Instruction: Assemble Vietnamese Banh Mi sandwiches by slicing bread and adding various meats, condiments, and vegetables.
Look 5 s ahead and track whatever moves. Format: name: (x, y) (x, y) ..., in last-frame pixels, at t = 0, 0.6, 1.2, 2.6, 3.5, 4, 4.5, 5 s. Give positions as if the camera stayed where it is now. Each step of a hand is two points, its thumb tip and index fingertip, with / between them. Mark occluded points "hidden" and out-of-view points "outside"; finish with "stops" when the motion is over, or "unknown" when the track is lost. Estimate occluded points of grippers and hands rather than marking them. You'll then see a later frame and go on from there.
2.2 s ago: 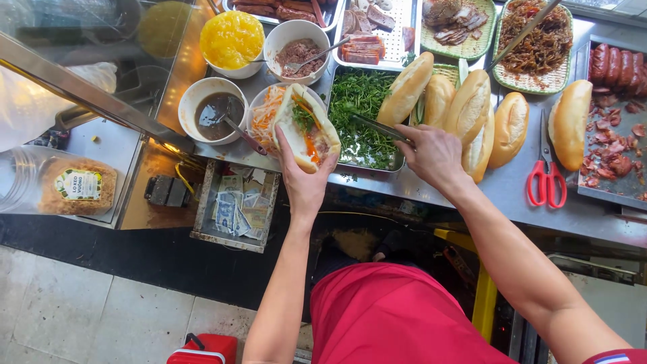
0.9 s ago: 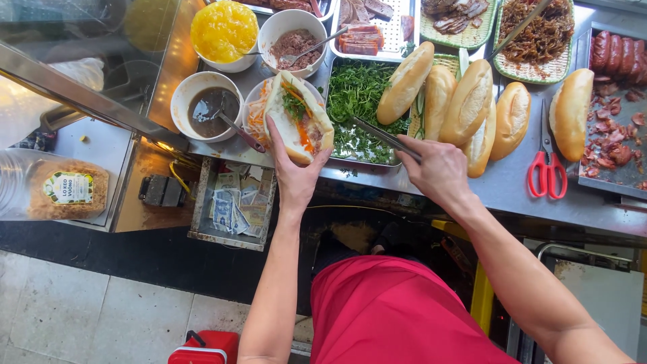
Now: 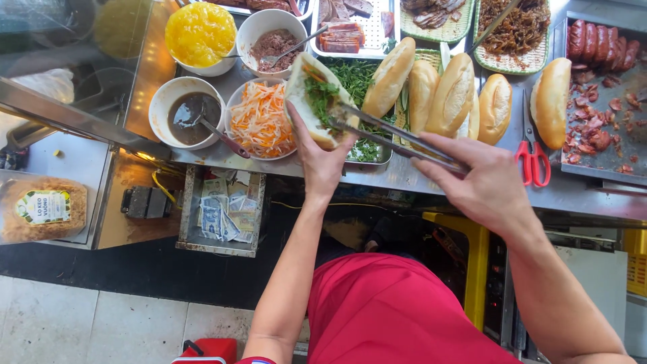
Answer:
open baguette sandwich: (321, 101) (345, 108) (367, 116) (321, 32) (330, 18) (301, 26) (269, 16) (225, 28)
metal tongs: (399, 140) (440, 157) (412, 173) outside (390, 13) outside (333, 6) outside
bunch of green herbs: (321, 99) (347, 113) (375, 109) (333, 36) (342, 43) (312, 48) hidden hidden
cucumber slice: hidden hidden (361, 117) (325, 45) hidden hidden hidden hidden
brown meat slice: hidden hidden hidden (317, 18) outside (293, 1) outside (206, 1)
pink ham slice: hidden hidden hidden hidden (336, 17) (306, 26) (274, 8) (230, 22)
pale pork roll slice: hidden hidden hidden hidden hidden hidden (285, 34) (241, 49)
left hand: (357, 135)/(285, 103) (370, 151)/(311, 105) (390, 161)/(335, 109) (351, 67)/(285, 27) (360, 57)/(296, 8) (333, 61)/(263, 22) (310, 44)/(234, 16) (269, 60)/(184, 33)
right hand: (421, 166)/(425, 134) (447, 174)/(454, 159) (426, 202)/(437, 175) (412, 19)/(416, 1) (414, 24)/(412, 5) outside (361, 23)/(360, 1) outside

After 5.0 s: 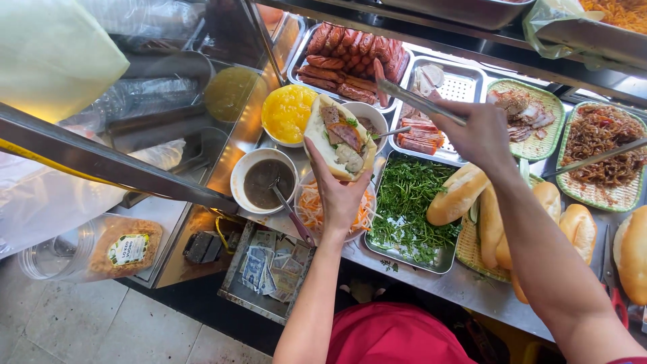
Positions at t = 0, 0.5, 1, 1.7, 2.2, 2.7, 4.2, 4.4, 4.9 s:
open baguette sandwich: (340, 139) (318, 154) (280, 237) (284, 252) (277, 264) (257, 251) (219, 275) (206, 286) (203, 278)
metal tongs: (425, 103) (427, 183) (411, 249) (329, 314) (318, 298) (360, 271) (408, 258) stops
sauce ladle with brown handle: (290, 210) (290, 210) (290, 210) (290, 210) (290, 210) (290, 210) (290, 210) (296, 209) (289, 187)
brown meat slice: (331, 115) (310, 131) (268, 215) hidden hidden hidden hidden hidden hidden
pink ham slice: (346, 134) (329, 152) (291, 232) hidden hidden hidden hidden hidden hidden
pale pork roll slice: (349, 158) (331, 176) (297, 256) (299, 278) (287, 295) (268, 277) hidden hidden hidden
pink sausage strip: (380, 82) (313, 151) (275, 223) (298, 227) (293, 246) (270, 234) (234, 247) (225, 257) (229, 254)
bunch of pickled carrot and daikon: hidden hidden hidden (266, 267) (263, 279) (258, 242) (224, 275) (212, 285) (209, 277)
left hand: (370, 170)/(304, 138) (353, 190)/(279, 162) (320, 269)/(241, 246) (318, 289)/(245, 246) (278, 302)/(241, 261) (260, 291)/(222, 250) (210, 329)/(184, 271) (199, 335)/(174, 281) (195, 323)/(175, 272)
right hand: (434, 117)/(438, 102) (447, 219)/(457, 185) (424, 275)/(421, 251) (345, 351)/(345, 327) (332, 343)/(342, 314) (369, 298)/(377, 273) (361, 280)/(375, 256) (280, 260)/(294, 228) (283, 213)/(288, 201)

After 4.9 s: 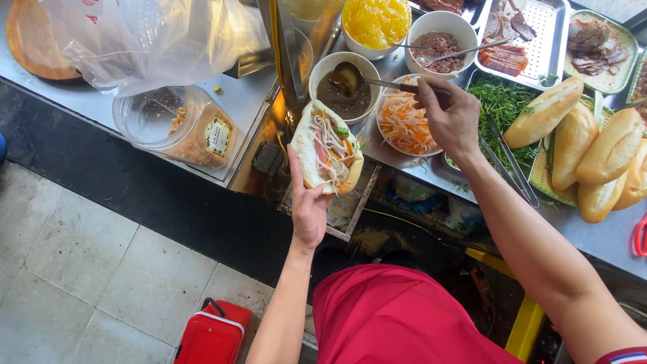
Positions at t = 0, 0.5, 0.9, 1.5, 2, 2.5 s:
open baguette sandwich: (327, 149) (345, 114) (370, 99) (343, 118) (339, 146) (596, 205)
sauce ladle with brown handle: (389, 85) (446, 67) (472, 103) (427, 123) (387, 115) (472, 134)
pink sausage strip: (320, 148) (338, 112) hidden hidden hidden hidden
bunch of pickled carrot and daikon: (334, 148) (351, 112) (378, 112) (350, 115) (345, 145) (593, 201)
left hand: (321, 190)/(290, 144) (337, 151)/(310, 105) (356, 136)/(326, 80) (325, 153)/(302, 100) (322, 191)/(298, 135) (570, 231)/(559, 183)
right hand: (421, 86)/(419, 79) (527, 78)/(512, 76) (565, 130)/(546, 126) (528, 182)/(526, 170) (399, 138)/(405, 124) (565, 264)/(618, 208)

